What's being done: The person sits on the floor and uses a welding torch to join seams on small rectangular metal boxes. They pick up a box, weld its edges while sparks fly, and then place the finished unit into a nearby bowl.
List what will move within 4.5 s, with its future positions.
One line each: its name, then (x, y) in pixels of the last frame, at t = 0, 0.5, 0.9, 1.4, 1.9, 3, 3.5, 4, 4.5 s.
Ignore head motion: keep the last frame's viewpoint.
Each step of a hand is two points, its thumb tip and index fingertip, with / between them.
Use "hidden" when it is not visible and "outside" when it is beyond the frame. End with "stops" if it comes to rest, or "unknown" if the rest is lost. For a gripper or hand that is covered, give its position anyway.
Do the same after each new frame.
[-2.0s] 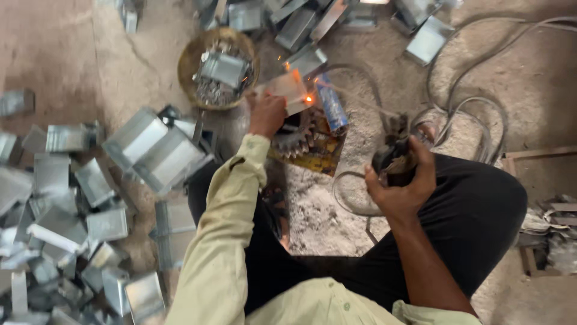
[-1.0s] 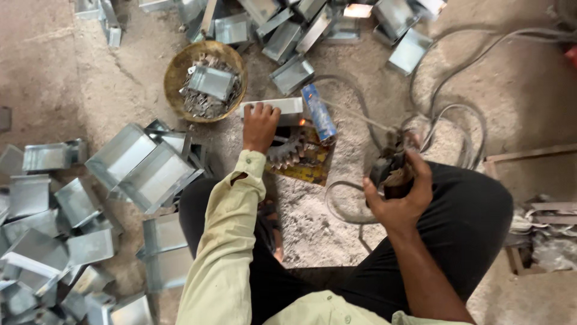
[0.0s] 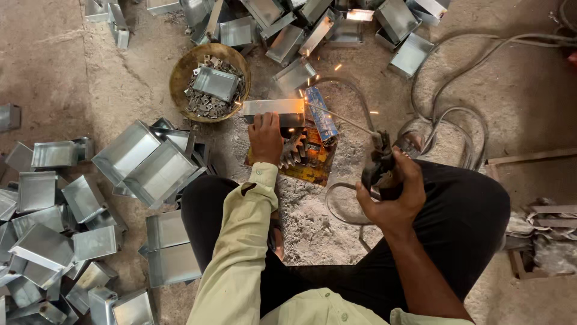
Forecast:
welding electrode holder with rod: (382, 167) (379, 166) (379, 164) (391, 161) (398, 165) (373, 169) stops
rectangular sheet-metal box: (273, 111) (274, 112) (273, 111) (273, 116) (272, 112) (274, 126) stops
left hand: (277, 133)/(275, 115) (277, 131)/(274, 113) (275, 125)/(274, 112) (278, 113)/(270, 118) (264, 113)/(264, 108) (251, 94)/(251, 89) (243, 93)/(245, 89) stops
right hand: (361, 181)/(397, 153) (358, 180)/(391, 152) (356, 179)/(386, 154) (368, 176)/(407, 149) (371, 176)/(412, 150) (353, 183)/(384, 155) stops

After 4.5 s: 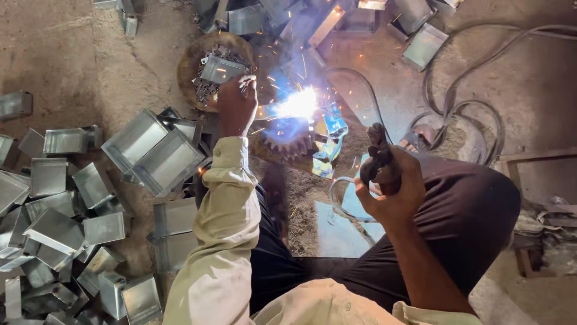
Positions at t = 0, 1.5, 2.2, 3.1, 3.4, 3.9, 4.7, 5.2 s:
welding electrode holder with rod: (380, 162) (400, 157) (420, 171) (412, 134) (381, 143) (374, 147) (372, 145) (375, 142)
rectangular sheet-metal box: (175, 252) (175, 252) (103, 249) (285, 95) stops
left hand: (251, 82)/(251, 77) (148, 269)/(135, 283) (100, 258)/(79, 267) (276, 105)/(272, 84) (270, 103)/(271, 85) stops
right hand: (358, 175)/(391, 149) (380, 167)/(414, 145) (436, 151)/(418, 150) (380, 151)/(434, 118) (360, 162)/(394, 127) (356, 167)/(386, 131) (353, 164)/(382, 128) (357, 162)/(386, 127)

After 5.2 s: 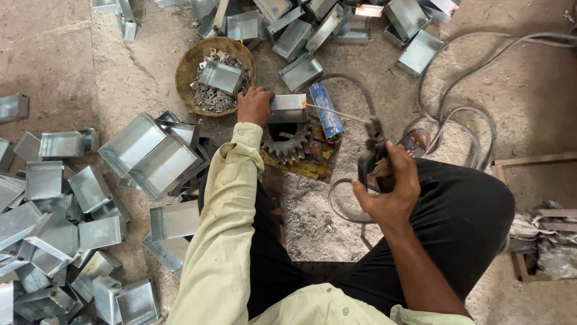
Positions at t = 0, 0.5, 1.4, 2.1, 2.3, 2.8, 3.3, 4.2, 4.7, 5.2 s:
welding electrode holder with rod: (378, 158) (379, 160) (377, 162) (375, 159) (376, 159) (391, 157) (395, 159) (377, 162) (377, 161) (396, 158)
left hand: (272, 112)/(273, 95) (272, 113)/(272, 96) (272, 98)/(265, 81) (268, 82)/(260, 70) (262, 78)/(256, 70) (260, 111)/(271, 115) (281, 105)/(282, 105) (262, 79)/(263, 77) (258, 80)/(254, 78) (287, 120)/(284, 107)
right hand: (359, 177)/(390, 145) (359, 174)/(392, 144) (357, 178)/(388, 147) (357, 176)/(388, 147) (360, 176)/(383, 149) (368, 172)/(406, 142) (370, 173)/(411, 145) (359, 177)/(389, 147) (359, 178)/(390, 148) (372, 173)/(411, 144)

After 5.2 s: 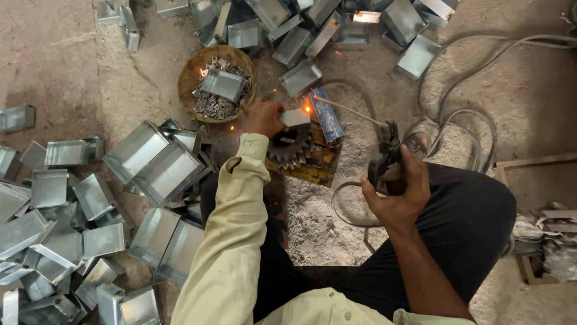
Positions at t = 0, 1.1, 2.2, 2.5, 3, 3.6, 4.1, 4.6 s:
rectangular sheet-metal box: (292, 118) (281, 115) (282, 115) (282, 114) (282, 115) (281, 115) (276, 112) (291, 124)
left hand: (284, 126)/(281, 113) (281, 115)/(283, 112) (286, 130)/(284, 116) (287, 130)/(282, 116) (288, 128)/(282, 115) (286, 112)/(277, 113) (275, 108)/(271, 104) (283, 113)/(283, 113)

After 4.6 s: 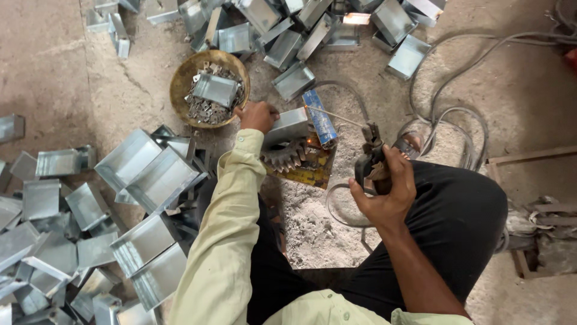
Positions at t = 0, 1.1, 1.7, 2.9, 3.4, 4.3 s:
welding electrode holder with rod: (374, 162) (372, 160) (369, 159) (397, 153) (389, 152) (393, 160)
rectangular sheet-metal box: (285, 126) (285, 127) hidden (196, 104) (18, 299) hidden
rectangular sheet-metal box: (162, 180) (162, 180) (162, 180) (162, 180) (162, 180) (233, 127)
left hand: (276, 116)/(276, 115) (269, 101)/(269, 98) (269, 96)/(269, 93) (181, 125)/(169, 114) (167, 264)/(157, 249) (221, 130)/(222, 119)
right hand: (354, 177)/(387, 148) (352, 176)/(383, 147) (351, 176)/(379, 144) (371, 167)/(407, 142) (368, 167)/(401, 140) (368, 174)/(407, 144)

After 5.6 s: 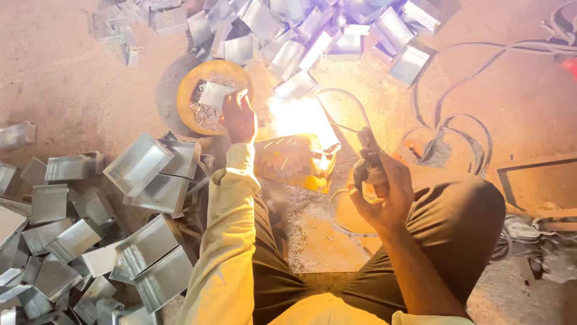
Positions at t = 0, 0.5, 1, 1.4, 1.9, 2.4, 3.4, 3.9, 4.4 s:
welding electrode holder with rod: (371, 167) (369, 167) (369, 166) (368, 164) (379, 162) (366, 164) (356, 161) (354, 160) (390, 169)
rectangular sheet-metal box: (281, 134) (281, 134) (281, 134) (281, 134) (292, 130) (269, 124) stops
left hand: (244, 99)/(240, 90) (244, 99)/(244, 93) (245, 99)/(246, 93) (244, 97)/(245, 92) (287, 139)/(287, 125) (269, 122)/(270, 122) (273, 121)/(275, 122) stops
right hand: (354, 185)/(382, 152) (351, 183)/(378, 152) (352, 184)/(378, 152) (354, 183)/(380, 151) (357, 177)/(390, 147) (348, 181)/(377, 149) (340, 180)/(364, 146) (340, 179)/(364, 146) (385, 157)/(407, 143)

